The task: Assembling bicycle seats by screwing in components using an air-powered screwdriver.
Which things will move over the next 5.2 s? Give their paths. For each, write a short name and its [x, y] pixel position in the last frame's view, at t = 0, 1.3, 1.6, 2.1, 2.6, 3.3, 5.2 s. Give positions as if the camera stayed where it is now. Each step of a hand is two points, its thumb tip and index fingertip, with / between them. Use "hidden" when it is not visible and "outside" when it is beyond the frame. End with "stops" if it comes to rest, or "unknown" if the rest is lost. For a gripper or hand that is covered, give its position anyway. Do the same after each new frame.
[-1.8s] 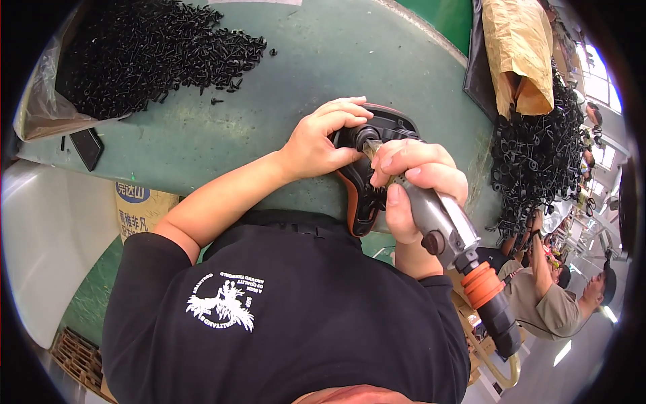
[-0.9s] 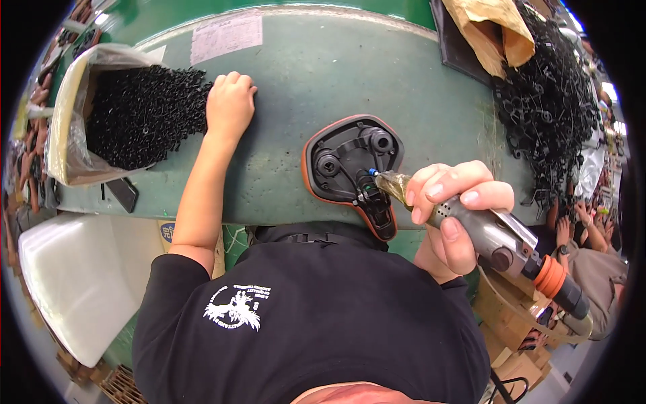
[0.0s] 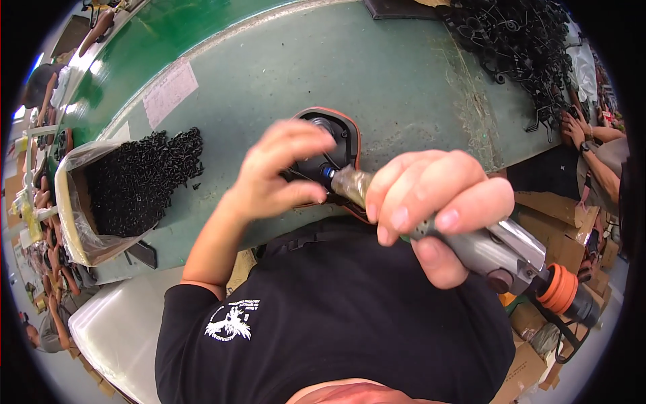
air-powered screwdriver with orange collar: [479, 247] [360, 125] [467, 169] [510, 155] [500, 137] [447, 173] [273, 188]
brown bicycle seat with black underside: [328, 146] [325, 172] [278, 126] [126, 57] stops
brown bicycle seat with black underside: hidden hidden [515, 114] [515, 114] [481, 114] [304, 147] [313, 152]
left hand: [321, 188]/[326, 149] [322, 143]/[315, 121] [244, 112]/[237, 92] [199, 173]/[189, 167] [203, 159]/[199, 160] [249, 170]/[255, 160] [291, 156]/[273, 140]
right hand: [415, 241]/[454, 222] [314, 126]/[304, 110] [404, 146]/[422, 116] [491, 139]/[497, 138] [475, 136]/[480, 131] [403, 200]/[404, 167] [255, 182]/[253, 166]

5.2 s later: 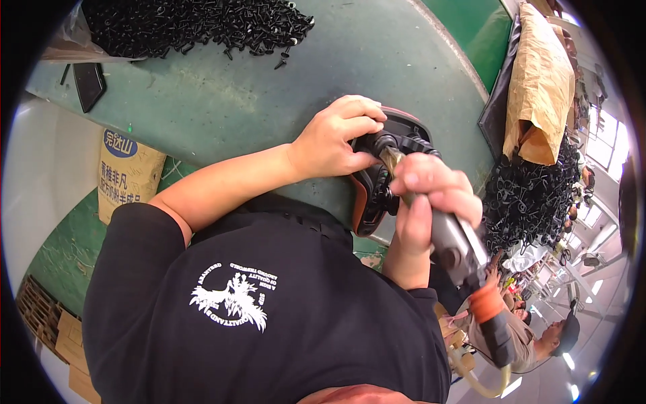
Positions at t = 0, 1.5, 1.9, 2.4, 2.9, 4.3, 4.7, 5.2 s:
air-powered screwdriver with orange collar: [451, 237] [485, 325] [479, 334] [485, 320] [488, 271] [467, 260] [459, 257] [417, 223]
brown bicycle seat with black underside: [384, 167] [413, 175] [413, 175] [421, 198] [394, 184] [402, 24] hidden hidden
brown bicycle seat with black underside: hidden [485, 259] [485, 259] [485, 259] [485, 259] [485, 259] [469, 241] [430, 175]
small black screw: hidden [400, 218] [401, 221] [484, 245] [473, 201] hidden hidden hidden
left hand: [366, 150]/[378, 130] [389, 220]/[407, 217] [399, 218]/[405, 222] [411, 177]/[450, 159] [391, 160]/[420, 154] outside [285, 53]/[282, 39] [309, 70]/[299, 71]
right hand: [413, 195]/[439, 196] [464, 316]/[489, 311] [457, 323]/[481, 322] [468, 299]/[494, 301] [474, 231]/[499, 232] [460, 237]/[467, 240] [458, 242]/[461, 245] [388, 229]/[394, 219]

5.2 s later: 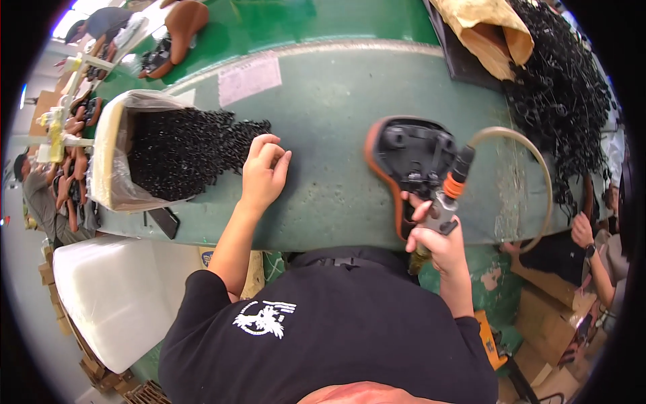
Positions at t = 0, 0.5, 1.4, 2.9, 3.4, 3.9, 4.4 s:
air-powered screwdriver with orange collar: [441, 210] [508, 251] [484, 241] [399, 157] [466, 221] [512, 281] [519, 292]
brown bicycle seat with black underside: [412, 162] [385, 172] [387, 167] [391, 191] [388, 177] stops
small black screw: hidden [369, 206] [379, 167] hidden hidden hidden hidden
small black screw: hidden hidden hidden hidden hidden [380, 210] [424, 212]
left hand: [287, 153]/[281, 157] [353, 207]/[363, 200] [362, 173]/[355, 140] [371, 167]/[359, 148] [281, 170]/[270, 164] [364, 216]/[373, 203] [392, 232]/[410, 203]
right hand: [415, 232]/[416, 220] [480, 250]/[500, 221] [427, 222]/[452, 199] [355, 154]/[355, 144] [436, 218]/[451, 186] [481, 287]/[509, 267] [480, 287]/[514, 274]

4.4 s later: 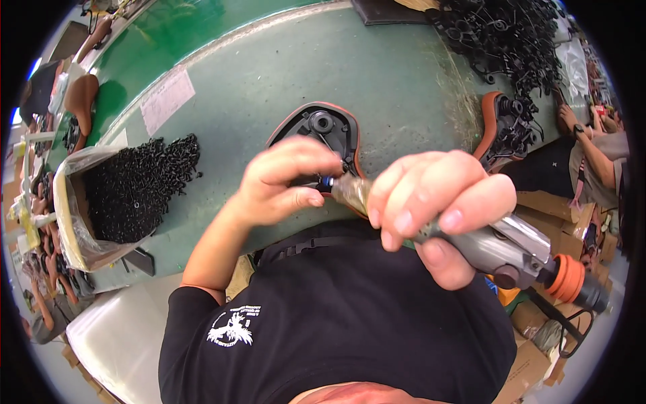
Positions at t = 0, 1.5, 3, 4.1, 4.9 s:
air-powered screwdriver with orange collar: [482, 247] [512, 148] [437, 235] [308, 191] [276, 155]
brown bicycle seat with black underside: [321, 136] [191, 66] [83, 108] stops
brown bicycle seat with black underside: [505, 126] [505, 126] [505, 126] [319, 148] [323, 161]
small black screw: hidden hidden [296, 202] [224, 165] hidden
left hand: [326, 205]/[335, 168] [159, 75]/[154, 75] [295, 208]/[299, 194] [288, 155]/[267, 132] [295, 155]/[278, 138]
right hand: [427, 249]/[465, 227] [485, 132]/[490, 126] [399, 245]/[411, 201] [270, 184]/[269, 164] [254, 162]/[243, 146]

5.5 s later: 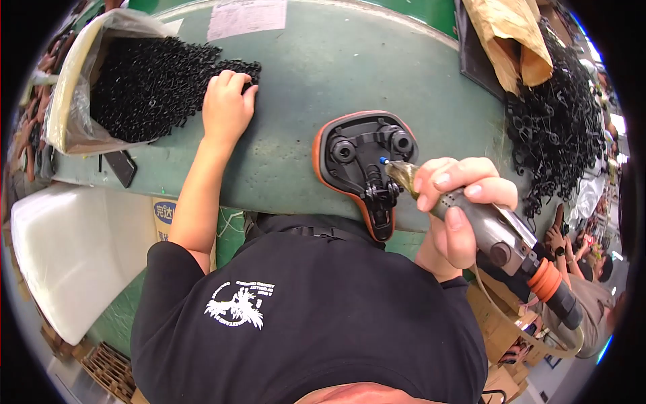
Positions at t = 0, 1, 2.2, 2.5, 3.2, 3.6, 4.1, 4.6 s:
air-powered screwdriver with orange collar: [492, 232] [520, 294] [474, 186] [467, 158] [512, 224] [456, 188] [473, 227] [518, 250]
brown bicycle seat with black underside: [363, 162] [363, 162] [370, 172] [378, 182] outside stops
brown bicycle seat with black underside: hidden [518, 199] [518, 199] [518, 199] [518, 199] [463, 159] [391, 146] [391, 146]
left hand: [253, 88]/[246, 80] [388, 203]/[398, 199] [383, 156]/[386, 133] [386, 151]/[391, 131] [222, 10]/[218, 5] [245, 90]/[244, 82] [252, 88]/[253, 86] [328, 133]/[340, 131]
right hand: [449, 210]/[477, 194] [482, 286]/[512, 277] [426, 154]/[442, 145] [422, 134]/[438, 120] [496, 208]/[498, 210] [428, 198]/[432, 179] [439, 238]/[445, 217] [495, 253]/[523, 229]

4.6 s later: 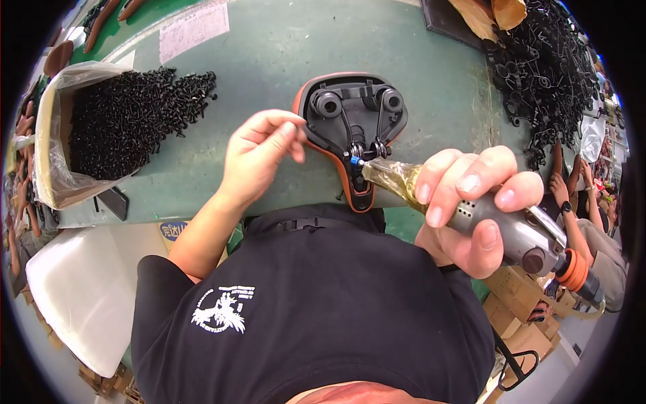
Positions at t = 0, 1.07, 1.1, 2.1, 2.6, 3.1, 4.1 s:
air-powered screwdriver with orange collar: [510, 230] [483, 210] [479, 200] [366, 124] [460, 208] [511, 263] [531, 245]
brown bicycle seat with black underside: [352, 123] [355, 129] [354, 127] [356, 146] [350, 131] stops
small black screw: hidden [335, 185] [335, 185] [335, 185] [335, 185] [317, 166] [459, 140]
left hand: [286, 128]/[299, 122] [327, 126]/[317, 84] [333, 124]/[324, 83] [338, 123]/[328, 97] [310, 190]/[307, 177] [305, 169]/[313, 163] [347, 112]/[387, 84]
right hand: [481, 236]/[512, 202] [430, 187]/[463, 157] [424, 176]/[456, 144] [327, 110]/[329, 88] [437, 189]/[475, 151] [478, 253]/[521, 239] [495, 222]/[533, 207]

